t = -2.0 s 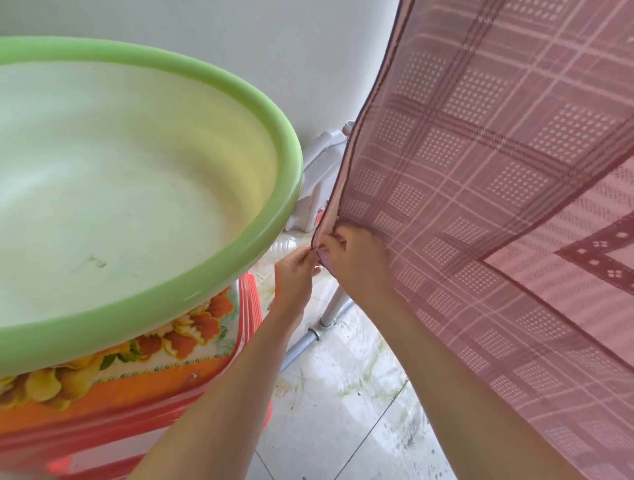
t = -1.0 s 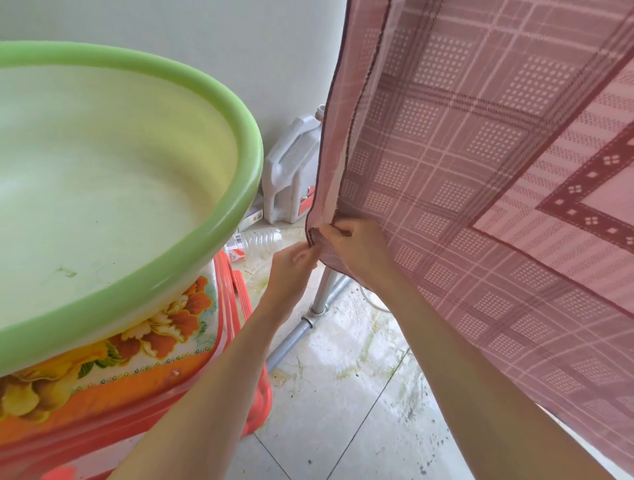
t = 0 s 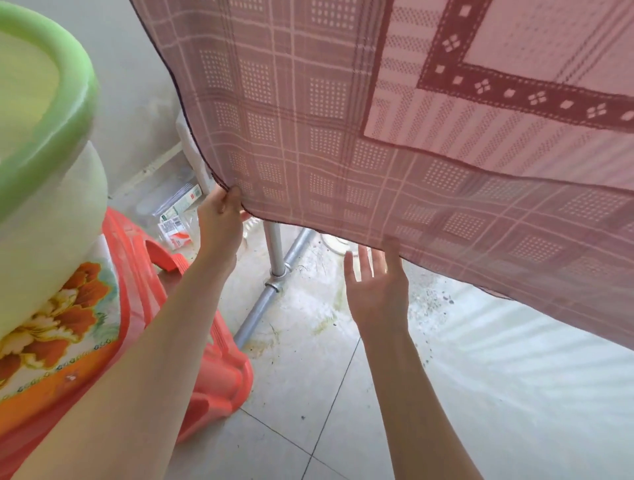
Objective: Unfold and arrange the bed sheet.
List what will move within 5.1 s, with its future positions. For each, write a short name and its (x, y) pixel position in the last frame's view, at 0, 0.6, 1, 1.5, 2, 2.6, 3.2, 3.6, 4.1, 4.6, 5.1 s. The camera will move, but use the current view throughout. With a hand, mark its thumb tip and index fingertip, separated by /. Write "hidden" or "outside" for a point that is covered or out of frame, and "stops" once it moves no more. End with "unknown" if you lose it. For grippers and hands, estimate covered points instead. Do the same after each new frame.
pink patterned bed sheet: (416, 129) (436, 126) (419, 132) (440, 110) (434, 115) (420, 116) (493, 148) (608, 190) outside outside outside
left hand: (235, 192)/(248, 192) (240, 188)/(244, 193) (231, 180)/(242, 180) (233, 169)/(241, 161) (256, 173)/(255, 184) (242, 172)/(248, 179) (354, 313)/(354, 298) (507, 292)/(501, 292) (485, 280)/(492, 282) (498, 288)/(503, 293) outside
right hand: (385, 236)/(380, 230) (402, 233)/(403, 222) (384, 252)/(384, 250) (367, 240)/(371, 233) (378, 236)/(381, 231) (370, 226)/(372, 224) (395, 361)/(402, 338) outside/(633, 363) outside outside outside

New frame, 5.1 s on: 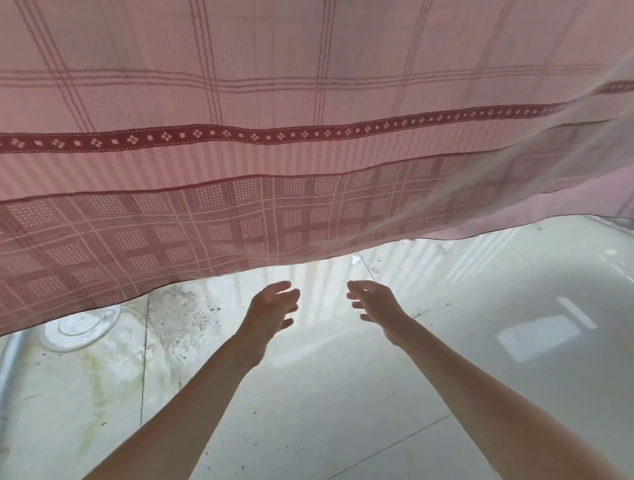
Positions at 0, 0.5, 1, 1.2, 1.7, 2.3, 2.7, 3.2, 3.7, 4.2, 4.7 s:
pink patterned bed sheet: (297, 134) (297, 134) (297, 134) (435, 125) (439, 142) (444, 150) (435, 145) (429, 147) (430, 143) (524, 64) (524, 64)
left hand: (298, 289)/(295, 281) (351, 315)/(361, 280) (443, 234)/(460, 201) (447, 216)/(466, 182) (463, 211)/(469, 197) (436, 216)/(446, 210) (429, 215)/(440, 209) (423, 218)/(432, 212) (421, 220)/(427, 212) (520, 241)/(508, 216) outside
right hand: (348, 283)/(346, 285) (453, 283)/(460, 258) (509, 212)/(506, 207) (510, 178)/(492, 188) (515, 195)/(513, 192) (524, 202)/(531, 202) (512, 200)/(519, 201) (500, 199)/(507, 202) (498, 203)/(503, 205) (572, 219)/(559, 211) outside

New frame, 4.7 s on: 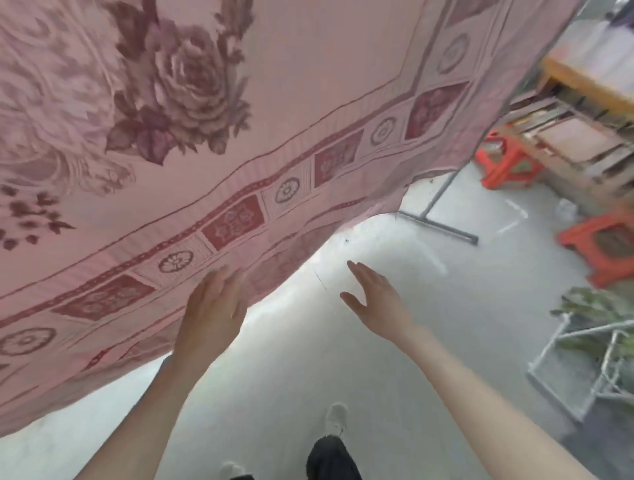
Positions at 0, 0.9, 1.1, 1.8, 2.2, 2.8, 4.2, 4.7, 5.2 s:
pink patterned bed sheet: (228, 148) (228, 148) (228, 148) (228, 148) (228, 148) (418, 144) (379, 166) (375, 169) (390, 169)
left hand: (241, 300)/(239, 271) (505, 173)/(506, 151) (517, 142)/(517, 126) (505, 139)/(499, 131) (467, 178)/(460, 175) (424, 178)/(414, 185) (413, 178)/(420, 181) (410, 186)/(418, 192) (416, 196)/(418, 201)
right hand: (342, 289)/(352, 257) (593, 171)/(595, 152) (599, 129)/(598, 117) (542, 118)/(535, 113) (484, 150)/(482, 146) (454, 162)/(458, 166) (403, 198)/(400, 191) (410, 190)/(411, 194) (433, 188)/(428, 192)

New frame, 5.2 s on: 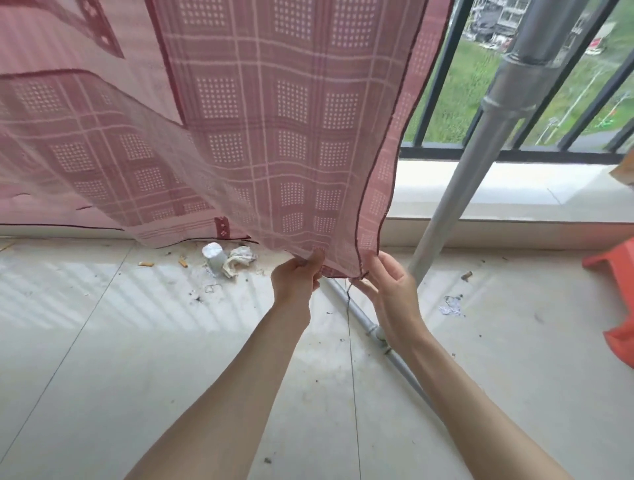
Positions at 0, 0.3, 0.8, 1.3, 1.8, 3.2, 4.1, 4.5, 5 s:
pink patterned bed sheet: (228, 124) (230, 126) (204, 123) (203, 123) (188, 124) hidden hidden hidden hidden
left hand: (324, 254)/(316, 269) (344, 266)/(341, 267) (241, 249)/(234, 244) (229, 270)/(232, 273) (114, 257)/(129, 254) unknown
right hand: (367, 248)/(350, 254) (362, 261)/(359, 251) (379, 255)/(370, 264) (306, 255)/(310, 255) (325, 248)/(330, 250) unknown

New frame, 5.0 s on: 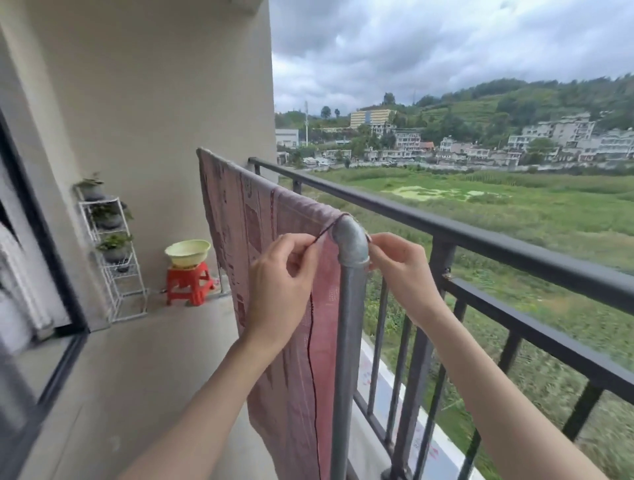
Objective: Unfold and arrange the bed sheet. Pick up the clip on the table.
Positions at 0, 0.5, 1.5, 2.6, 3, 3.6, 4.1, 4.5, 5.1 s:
pink patterned bed sheet: (277, 287) (284, 304) (288, 302) (277, 311) (278, 304) outside stops
left hand: (321, 241)/(324, 242) (324, 236)/(325, 243) (335, 431)/(333, 448) (338, 468)/(338, 474) outside outside outside unknown
right hand: (364, 244)/(357, 254) (389, 238)/(377, 239) (379, 383)/(391, 413) (353, 479)/outside outside outside unknown

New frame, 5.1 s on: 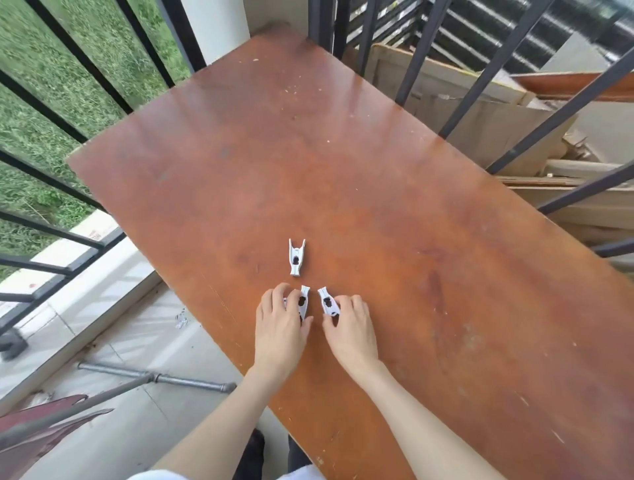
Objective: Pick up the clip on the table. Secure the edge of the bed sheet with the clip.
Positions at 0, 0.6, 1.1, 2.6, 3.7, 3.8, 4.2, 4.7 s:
white plastic clip: (303, 301) (304, 289) outside hidden hidden hidden hidden hidden
white plastic clip: (328, 303) (350, 289) (79, 379) hidden hidden hidden hidden hidden
left hand: (308, 329)/(297, 304) (310, 295)/(305, 268) outside unknown
right hand: (329, 312)/(332, 303) (353, 300)/(352, 279) (91, 361)/(58, 359) unknown

